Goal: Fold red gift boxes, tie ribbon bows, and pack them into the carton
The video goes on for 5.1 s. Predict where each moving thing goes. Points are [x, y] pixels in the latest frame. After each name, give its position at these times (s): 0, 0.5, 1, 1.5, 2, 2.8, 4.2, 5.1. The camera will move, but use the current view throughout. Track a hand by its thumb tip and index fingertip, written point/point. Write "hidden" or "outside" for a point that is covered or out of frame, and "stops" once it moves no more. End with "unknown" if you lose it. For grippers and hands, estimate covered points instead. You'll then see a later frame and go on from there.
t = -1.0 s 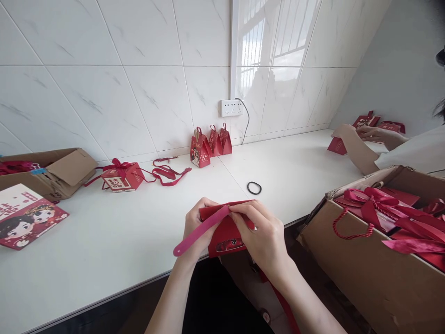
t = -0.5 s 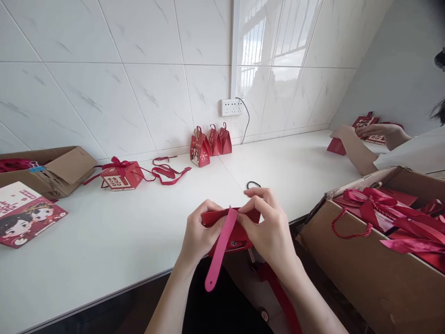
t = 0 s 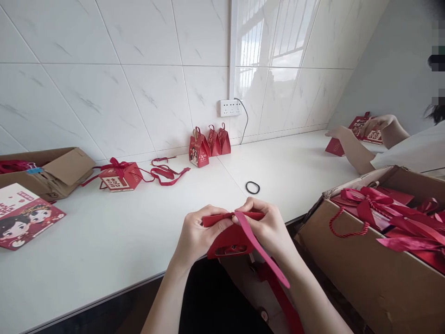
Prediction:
red gift box with window and strap handle: [229, 238] [234, 239] [237, 241] [249, 242] [251, 241] [245, 241] stops
left hand: [233, 218]/[232, 217] [236, 226]/[237, 225] [236, 226]/[234, 229] [245, 238]/[247, 241] [249, 243]/[248, 248] [248, 246]/[251, 243] [247, 246]/[249, 243] [247, 242]/[249, 237]
right hand: [232, 216]/[240, 219] [239, 222]/[244, 230] [240, 222]/[241, 223] [263, 202]/[267, 184] [266, 196]/[253, 195] [252, 225]/[255, 232] [252, 232]/[252, 234] [263, 233]/[245, 230]

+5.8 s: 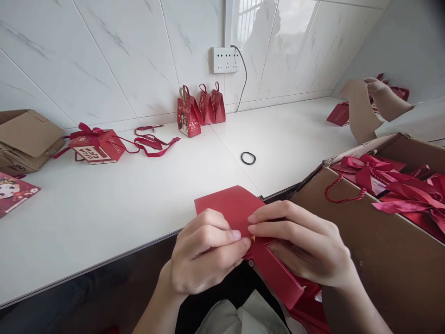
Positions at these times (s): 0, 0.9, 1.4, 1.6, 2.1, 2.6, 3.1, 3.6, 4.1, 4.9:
red gift box with window and strap handle: [236, 218] [247, 228] [249, 228] [253, 258] [248, 255] [253, 242] [255, 258] [256, 258] [251, 263] [251, 271]
left hand: [244, 239]/[249, 247] [249, 261]/[262, 259] [248, 236]/[246, 245] [249, 216]/[244, 223] [242, 241]/[261, 234] [241, 203]/[228, 219] [239, 204]/[242, 205] [237, 206]/[240, 206] [247, 218]/[245, 222] [249, 216]/[256, 221]
right hand: [265, 237]/[249, 236] [290, 264]/[261, 263] [265, 239]/[257, 240] [256, 218]/[258, 221] [267, 230]/[266, 237] [280, 185]/[255, 185] [250, 204]/[249, 194] [250, 203]/[254, 194] [245, 204]/[240, 188] [240, 192]/[246, 192]

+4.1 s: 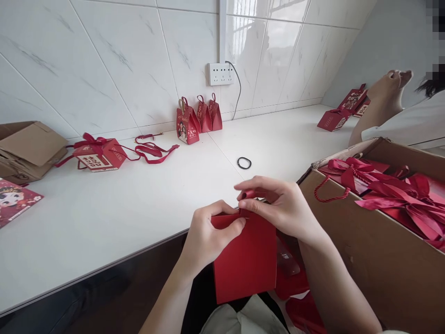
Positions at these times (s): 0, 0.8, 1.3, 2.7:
red gift box with window and strap handle: [246, 257] [246, 263] [239, 250] [249, 203]
left hand: [243, 217]/[241, 221] [244, 214]/[251, 219] [244, 223]/[246, 223] [202, 234]/[208, 177]
right hand: [239, 203]/[235, 189] [234, 192]/[241, 193] [231, 194]/[235, 194] [254, 114]/[260, 128]

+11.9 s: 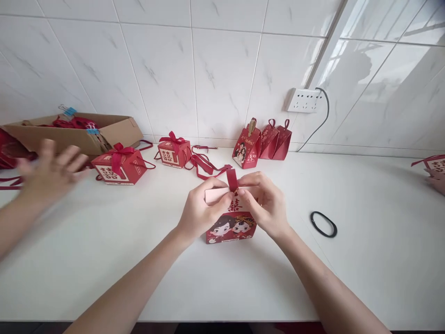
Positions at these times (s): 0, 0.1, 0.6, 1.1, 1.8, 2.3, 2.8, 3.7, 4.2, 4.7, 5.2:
red and cream gift box with cartoon couple: [231, 218] [231, 218] [231, 222] [232, 222] [232, 222] [232, 223] [240, 227] [238, 207] [241, 210] [237, 214] [237, 221]
left hand: [233, 193]/[230, 191] [233, 192]/[231, 190] [231, 186]/[229, 202] [230, 196]/[229, 197] [230, 193]/[223, 206] [231, 197]/[230, 203] [241, 200]/[238, 205] [226, 188]/[232, 194] [220, 185]/[222, 199] [220, 183]/[226, 192] [234, 205]/[230, 200]
right hand: [241, 189]/[241, 187] [239, 188]/[240, 192] [239, 193]/[241, 195] [236, 192]/[239, 195] [238, 192]/[240, 197] [234, 191]/[233, 195] [248, 184]/[246, 190] [257, 170]/[247, 171] unknown

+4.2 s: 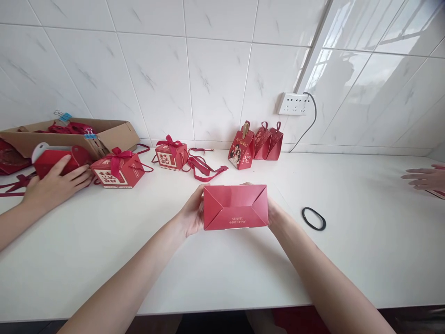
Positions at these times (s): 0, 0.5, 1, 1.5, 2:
red and cream gift box with cartoon couple: [236, 207] [232, 211] [232, 216] [226, 211] [225, 203]
left hand: [216, 184]/[218, 197] [216, 183]/[222, 190] [229, 202]/[225, 197] [221, 190]/[219, 192] [208, 179]/[205, 168]

